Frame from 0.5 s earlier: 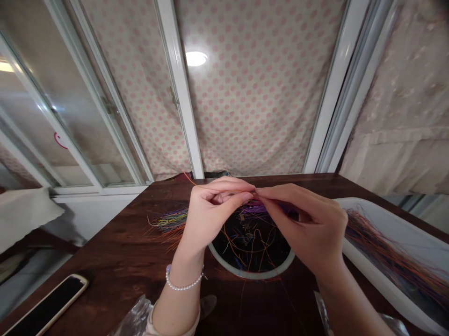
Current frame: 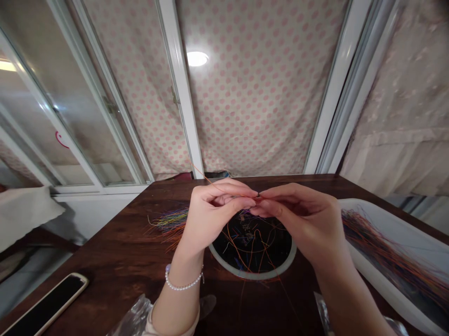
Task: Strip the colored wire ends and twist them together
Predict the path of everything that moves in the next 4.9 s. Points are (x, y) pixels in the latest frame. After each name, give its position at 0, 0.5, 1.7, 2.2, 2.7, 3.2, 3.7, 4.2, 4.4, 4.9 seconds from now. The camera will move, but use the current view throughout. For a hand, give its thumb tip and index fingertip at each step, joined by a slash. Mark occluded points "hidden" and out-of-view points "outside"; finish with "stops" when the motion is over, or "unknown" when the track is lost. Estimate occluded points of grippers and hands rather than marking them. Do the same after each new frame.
thin orange wire: (255, 197) (255, 199) (255, 201) (256, 204) (254, 205) (253, 204) (250, 206) (252, 224) (251, 218) (251, 213)
left hand: (255, 201)/(258, 198) (253, 201)/(259, 205) (254, 205)/(257, 208) (253, 205)/(255, 206) (255, 207)/(258, 195) (251, 207)/(249, 206) (244, 207)/(247, 211) (253, 212)/(261, 230) (247, 208)/(256, 223) (244, 204)/(251, 216)
right hand: (259, 201)/(261, 197) (255, 204)/(251, 195) (265, 204)/(258, 210) (263, 208)/(257, 214) (261, 207)/(253, 214) (263, 208)/(256, 214) (271, 212)/(267, 214) (272, 213)/(271, 206) (273, 213)/(271, 207) (274, 213)/(274, 208)

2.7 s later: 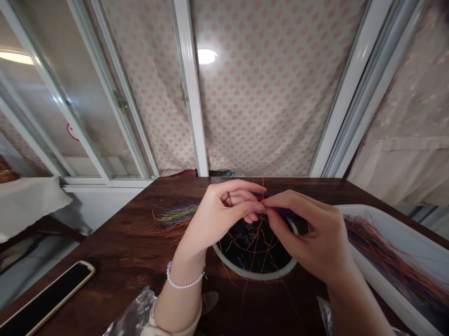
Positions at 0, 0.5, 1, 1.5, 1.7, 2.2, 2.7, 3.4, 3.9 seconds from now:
thin orange wire: (264, 204) (263, 203) (260, 205) (263, 223) (261, 217) (261, 212) (262, 205) (267, 205) (268, 206)
left hand: (264, 207)/(268, 194) (261, 206)/(259, 205) (254, 205)/(259, 209) (265, 211)/(273, 229) (257, 207)/(268, 222) (255, 203)/(263, 215) (256, 204)/(261, 212) (260, 205)/(269, 213) (262, 206)/(270, 212)
right hand: (271, 207)/(263, 213) (273, 208)/(267, 213) (281, 212)/(279, 214) (282, 213)/(283, 206) (284, 214)/(284, 207) (284, 214)/(286, 208) (287, 211)/(288, 202) (286, 207)/(285, 203) (284, 206)/(276, 200)

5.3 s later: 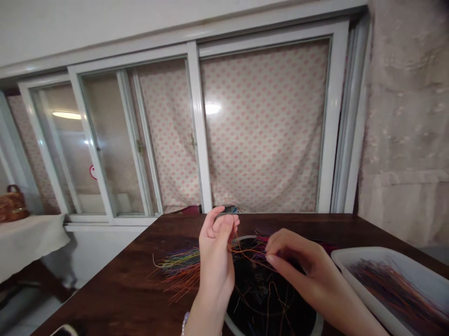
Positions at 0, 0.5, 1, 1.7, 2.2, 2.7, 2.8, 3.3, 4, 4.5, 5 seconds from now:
thin orange wire: (244, 252) (249, 249) (263, 239) (272, 232) (269, 234) (258, 239) (259, 239) (261, 238) (267, 237) (263, 236) (266, 239)
left hand: (234, 213)/(223, 208) (242, 220)/(235, 216) (250, 230)/(256, 217) (276, 238)/(281, 241) (276, 233)/(271, 242) (260, 223)/(254, 236) (262, 224)/(258, 237) (258, 227)/(259, 238) (265, 238)/(266, 240) (259, 231)/(260, 238) (265, 236)/(262, 247)
right hand: (266, 254)/(269, 265) (243, 266)/(247, 271) (264, 248)/(263, 252) (271, 242)/(271, 250) (275, 241)/(275, 250) (264, 252)/(273, 266) (256, 259)/(265, 271) (275, 250)/(272, 256) (279, 248)/(264, 241) (279, 247)/(265, 244) (277, 249)/(265, 247)

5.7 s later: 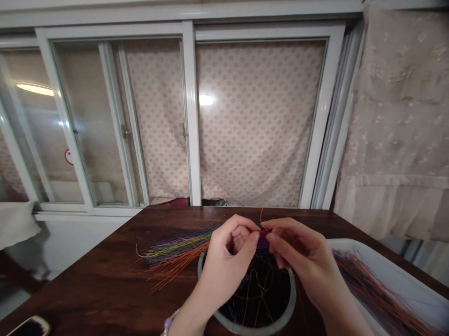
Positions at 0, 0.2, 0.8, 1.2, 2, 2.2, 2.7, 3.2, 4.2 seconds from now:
left hand: (259, 231)/(259, 239) (262, 232)/(261, 242) (255, 227)/(253, 242) (256, 228)/(253, 245) (255, 230)/(251, 246) (255, 232)/(254, 249) (257, 233)/(254, 251) stops
right hand: (265, 234)/(257, 227) (263, 236)/(254, 228) (261, 239)/(250, 228) (263, 236)/(253, 230) (262, 243)/(257, 242) (258, 247)/(260, 245) (266, 234)/(262, 243) (266, 240)/(266, 241) (274, 235)/(260, 239)

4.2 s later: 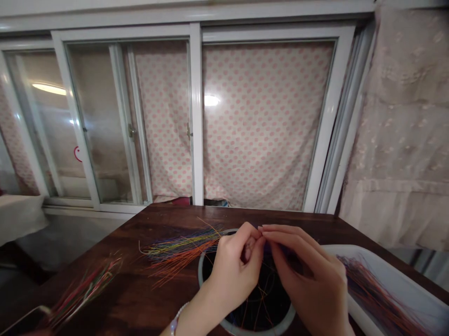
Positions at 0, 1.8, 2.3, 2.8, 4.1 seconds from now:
loose bundle of multicolored wires: (83, 292) outside (66, 334) (57, 303) (193, 234)
left hand: (261, 237)/(259, 253) (107, 321)/(97, 292) (110, 289)/(108, 278) (117, 243)/(117, 237) (226, 204)/(229, 212)
right hand: (276, 238)/(262, 241) (244, 240)/(242, 228) (240, 244)/(236, 232) outside/(138, 325) outside

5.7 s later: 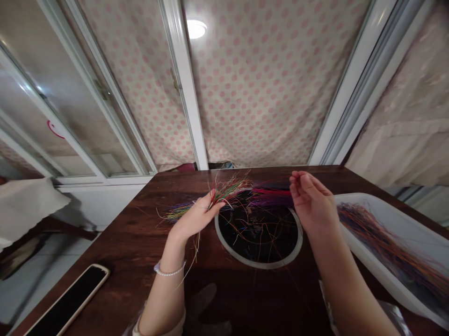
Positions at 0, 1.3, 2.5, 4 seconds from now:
thin orange wire: hidden (245, 205) (201, 181) (226, 195)
right hand: (300, 175)/(299, 175) (253, 201)/(255, 199) (240, 215)/(239, 210) (269, 209)/(277, 205)

